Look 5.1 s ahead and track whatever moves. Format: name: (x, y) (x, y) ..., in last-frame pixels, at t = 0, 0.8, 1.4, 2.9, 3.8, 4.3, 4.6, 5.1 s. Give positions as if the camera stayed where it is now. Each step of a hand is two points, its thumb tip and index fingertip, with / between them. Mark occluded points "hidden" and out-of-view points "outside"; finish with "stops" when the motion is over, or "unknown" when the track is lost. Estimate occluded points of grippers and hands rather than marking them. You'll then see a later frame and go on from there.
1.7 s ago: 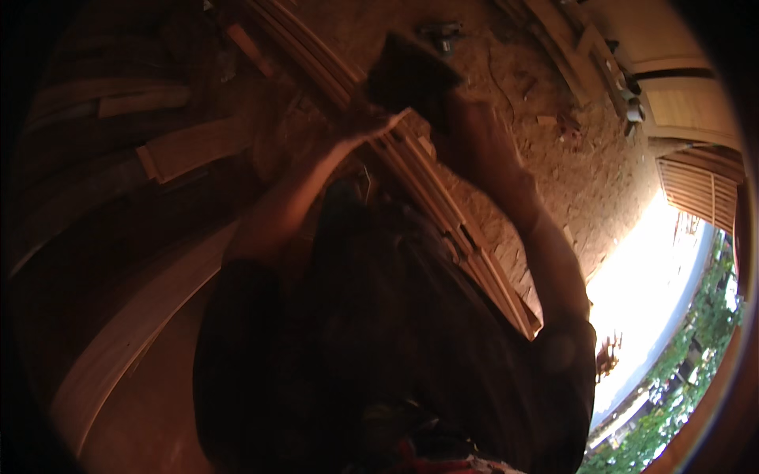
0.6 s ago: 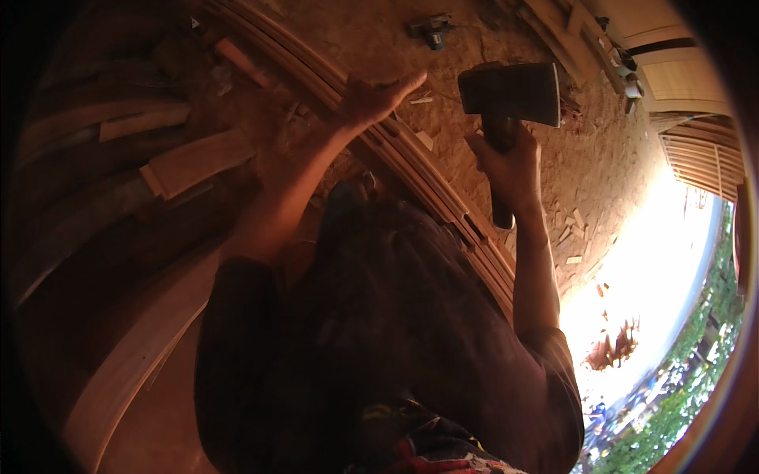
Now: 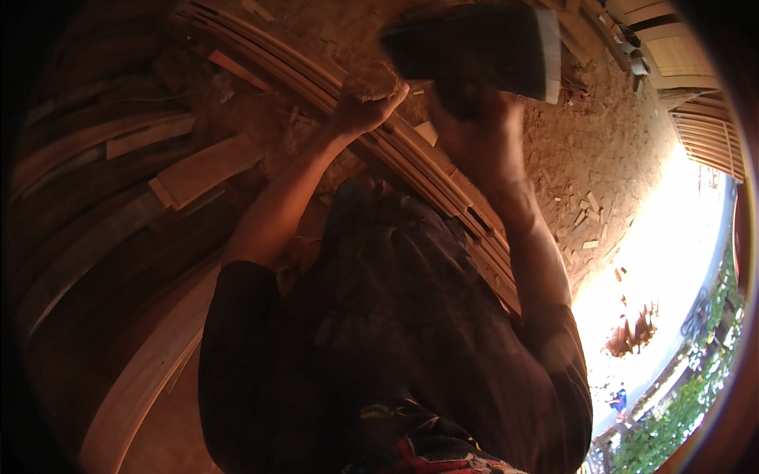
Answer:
short-handled axe with dark metal head: (472, 59) (473, 51) (382, 88) (461, 164) stops
left hand: (404, 92)/(396, 93) (394, 105)/(387, 103) (409, 103)/(405, 91) (410, 109)/(396, 117) (407, 81)/(386, 96) (412, 69)/(391, 88) stops
right hand: (432, 108)/(436, 93) (394, 86)/(398, 72) (415, 115)/(414, 89) (440, 187)/(456, 180) (442, 193)/(458, 176) stops

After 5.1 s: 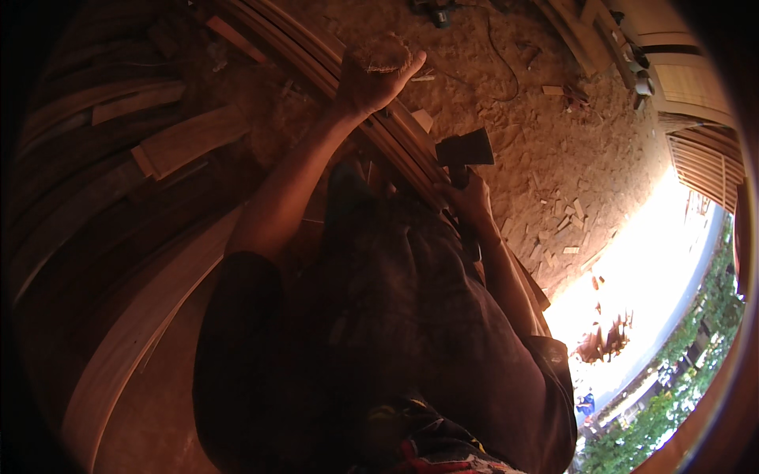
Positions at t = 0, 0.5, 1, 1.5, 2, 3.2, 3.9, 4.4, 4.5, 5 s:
short-handled axe with dark metal head: (463, 155) (462, 156) (463, 155) (481, 136) (498, 116) (432, 86) (459, 45) (469, 19) (663, 32) hidden
chisel with frayed wooden handle: (381, 55) (384, 54) (386, 55) (388, 58) (390, 58) (373, 89) (374, 83) (386, 84) stops
left hand: (425, 58)/(401, 72) (427, 56)/(407, 71) (429, 58)/(410, 68) (429, 60)/(414, 68) (431, 59)/(418, 62) (421, 84)/(412, 80) (409, 86)/(397, 81) (418, 93)/(408, 83) (421, 91)/(411, 82) (419, 90)/(409, 88)
right hand: (437, 186)/(452, 171) (437, 185)/(451, 170) (437, 186)/(453, 171) (451, 165)/(472, 151) (456, 140)/(481, 136) (442, 123)/(441, 116) (453, 99)/(459, 91) (461, 80)/(461, 67) (486, 53)/(493, 37) (495, 66)/(506, 49)

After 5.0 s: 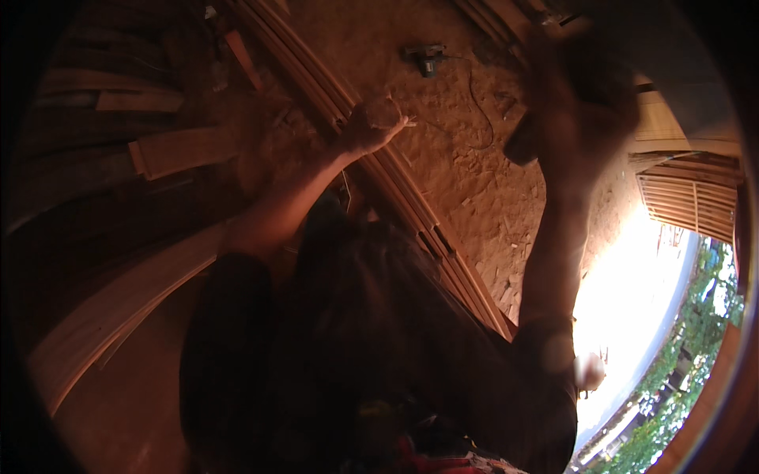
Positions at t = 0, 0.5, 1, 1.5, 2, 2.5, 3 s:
short-handled axe with dark metal head: (640, 59) (453, 170) (444, 211) (448, 212) (460, 197) (405, 81) (397, 86)
chisel with frayed wooden handle: (381, 114) (375, 103) (337, 92) (416, 176) (398, 130) hidden hidden
left hand: (406, 120)/(396, 119) (404, 116)/(393, 115) (371, 75)/(360, 89) (442, 178)/(422, 166) (420, 133)/(407, 122) (395, 92)/(387, 91) (394, 99)/(384, 92)
right hand: (472, 90)/(482, 78) (429, 201)/(444, 189) (416, 232)/(427, 221) (420, 236)/(429, 227) (430, 215)/(448, 215) (409, 114)/(417, 107) (411, 111)/(416, 101)

